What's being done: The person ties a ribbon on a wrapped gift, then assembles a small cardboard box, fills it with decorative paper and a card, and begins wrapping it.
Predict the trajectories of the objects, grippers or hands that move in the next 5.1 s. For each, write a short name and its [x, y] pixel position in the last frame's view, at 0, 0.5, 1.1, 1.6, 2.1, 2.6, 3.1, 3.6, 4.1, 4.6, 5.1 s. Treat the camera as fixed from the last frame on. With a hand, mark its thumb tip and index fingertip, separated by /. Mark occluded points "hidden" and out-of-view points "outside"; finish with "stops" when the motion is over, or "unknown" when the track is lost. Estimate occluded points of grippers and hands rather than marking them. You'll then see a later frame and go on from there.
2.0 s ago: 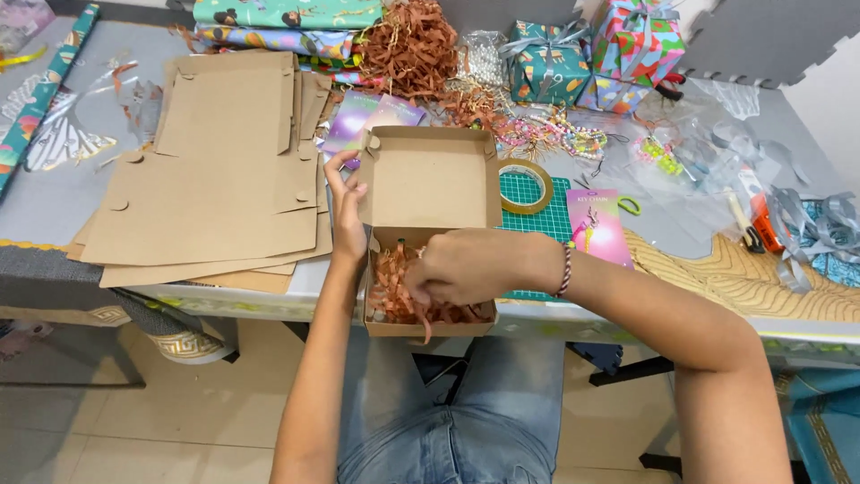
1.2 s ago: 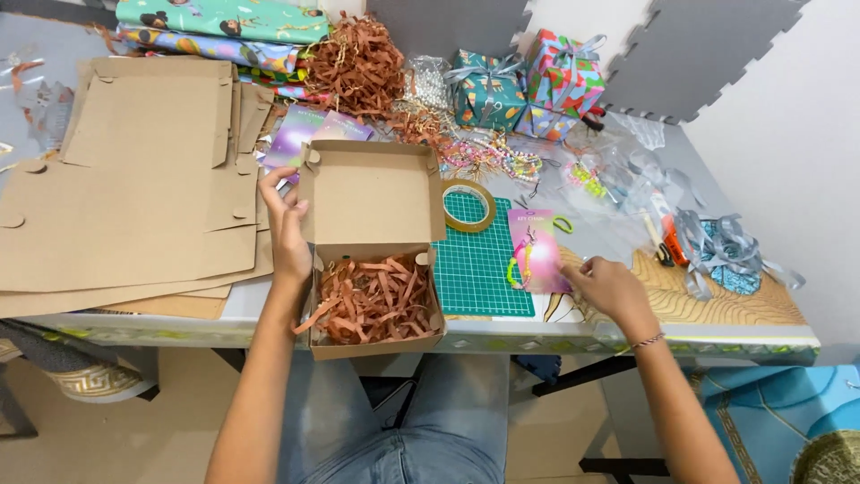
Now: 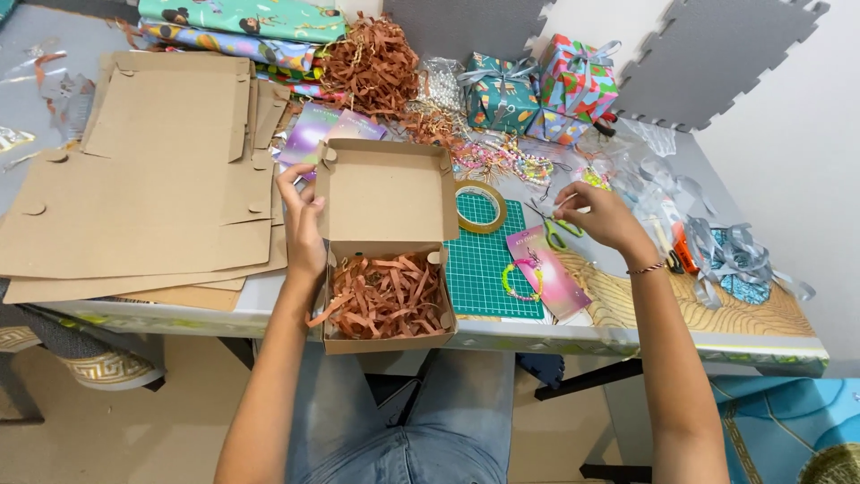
pink card with beaded bracelet: [546, 272] [560, 273] [502, 226] [377, 294] [396, 299] [393, 281] [383, 293] [366, 289] [374, 297] [383, 294] [364, 298]
right hand: [561, 218]/[554, 205] [568, 229]/[566, 225] [520, 148]/[527, 143] [348, 241]/[342, 232] [361, 262]/[356, 252] [424, 293]/[416, 278] [401, 300]/[398, 291] [368, 336]/[401, 322] [388, 288]/[396, 290] [420, 286]/[411, 274] [387, 328]/[346, 293]

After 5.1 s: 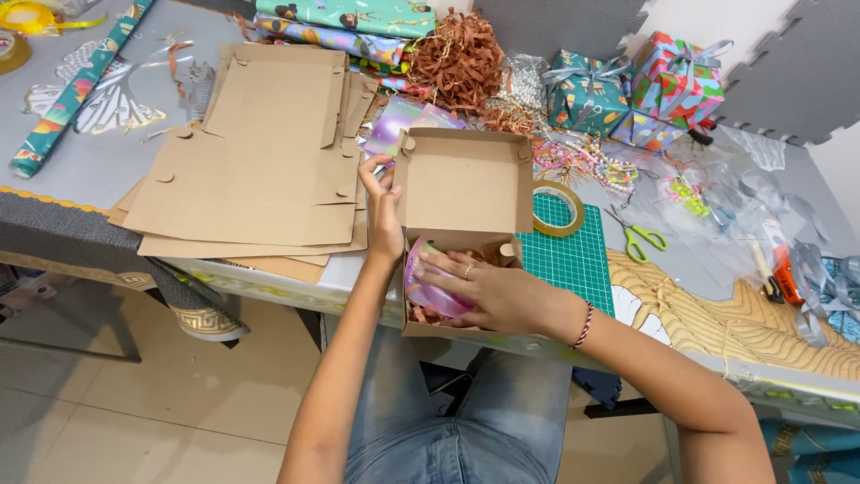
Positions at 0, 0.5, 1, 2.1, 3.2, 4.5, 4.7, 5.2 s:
small brown cardboard box: [464, 234] [466, 232] [469, 233] [475, 283] [482, 282] [482, 284] [481, 282] [476, 291]
pink card with beaded bracelet: [437, 282] [455, 287] [457, 281] hidden hidden hidden hidden hidden
left hand: [389, 185]/[380, 155] [390, 185]/[381, 155] [407, 185]/[398, 147] [426, 334]/[436, 260] [441, 334]/[448, 274] [405, 338]/[398, 236] [421, 288]/[397, 237] [432, 299]/[406, 235]
right hand: [457, 313]/[421, 275] [468, 266]/[449, 263] [533, 197]/[563, 159] [534, 321]/[520, 273] [538, 315]/[521, 274] [591, 306]/[557, 240] [547, 276]/[537, 225] [521, 286]/[532, 234]

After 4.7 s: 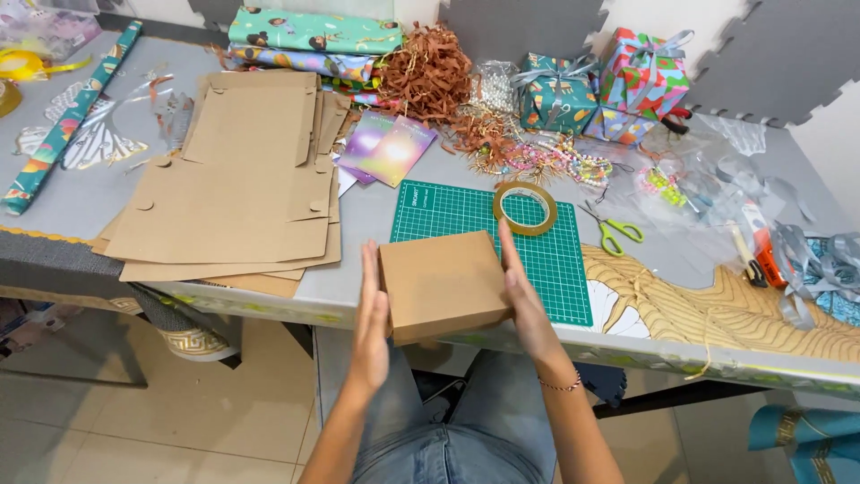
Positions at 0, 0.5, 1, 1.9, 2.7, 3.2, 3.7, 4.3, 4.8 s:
small brown cardboard box: [445, 285] [444, 294] [448, 273] [456, 270] [464, 261] [478, 240] [476, 258] [475, 262] [481, 249]
mint green cartoon wrapping paper: [316, 31] [316, 31] [316, 31] [316, 31] [316, 31] [316, 31] [316, 31] outside outside
left hand: [383, 294]/[364, 247] [401, 305]/[373, 245] [399, 262]/[383, 218] [397, 239]/[396, 204] [415, 221]/[406, 194] [417, 163]/[400, 193] [338, 78]/[334, 71] [313, 36]/[303, 14] outside
right hand: [506, 274]/[501, 225] [486, 287]/[497, 235] [486, 257]/[483, 238] [548, 244]/[523, 209] [519, 248]/[523, 211] [523, 244]/[518, 203] [516, 265]/[509, 247] [518, 279]/[506, 261] [524, 294]/[504, 244]

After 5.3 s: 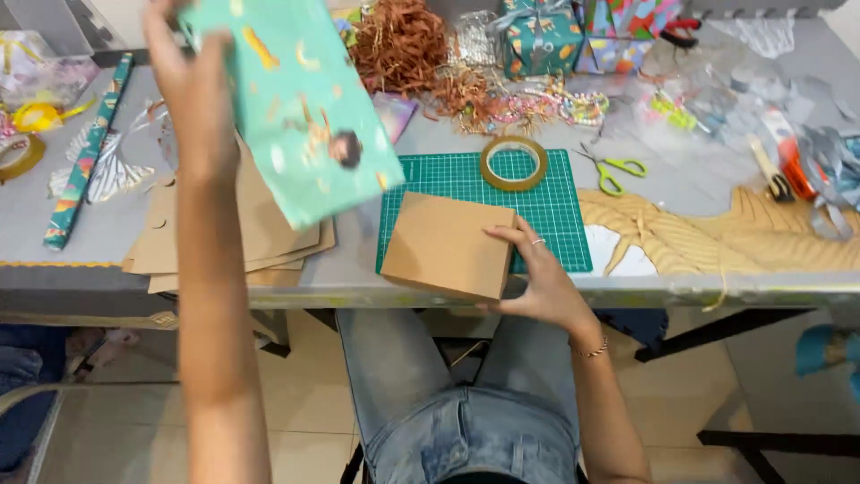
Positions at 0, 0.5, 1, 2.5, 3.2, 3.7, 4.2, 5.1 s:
small brown cardboard box: [449, 246] [555, 308] [513, 300] stops
mint green cartoon wrapping paper: [298, 108] [418, 306] [423, 309] [424, 311] [414, 306] [406, 308] [408, 310] [362, 315]
left hand: [248, 95]/[224, 64] [395, 288]/[381, 257] [357, 327]/[343, 308] [410, 407]/[377, 339] [299, 371]/[276, 341] [325, 386]/[309, 334] [345, 412]/[329, 337] [181, 390]/[183, 384]
right hand: [484, 325]/[489, 240] [541, 362]/[604, 323] [508, 357]/[583, 302] [500, 387]/[504, 399] [506, 393]/[507, 409] [509, 395]/[506, 410] [509, 395]/[506, 405] [527, 385]/[536, 381]

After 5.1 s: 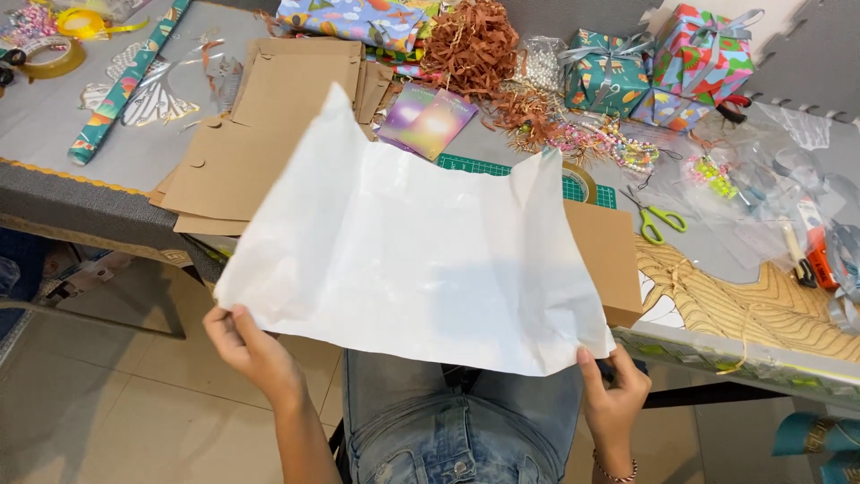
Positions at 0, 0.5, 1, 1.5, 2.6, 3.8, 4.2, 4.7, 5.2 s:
small brown cardboard box: [605, 261] [600, 253] [718, 268] [500, 231] [535, 231] [502, 237] hidden hidden hidden
mint green cartoon wrapping paper: [421, 258] [401, 243] [431, 245] [461, 254] [503, 254] [568, 256] [561, 242] [573, 243] [566, 253]
left hand: [239, 308]/[240, 303] [237, 314]/[229, 291] [277, 292]/[273, 270] [318, 296]/[316, 278] [349, 289]/[333, 316] [456, 299]/[439, 327] [557, 333]/[549, 335] [560, 328]/[552, 332] [502, 250]/[518, 224]
right hand: [585, 349]/[591, 347] [563, 313]/[599, 279] [663, 313]/[740, 311] [493, 290]/[518, 249] [676, 239]/[685, 232] [498, 281]/[501, 234] [529, 274]/[521, 265] [546, 278]/[530, 228] [530, 292]/[542, 230]

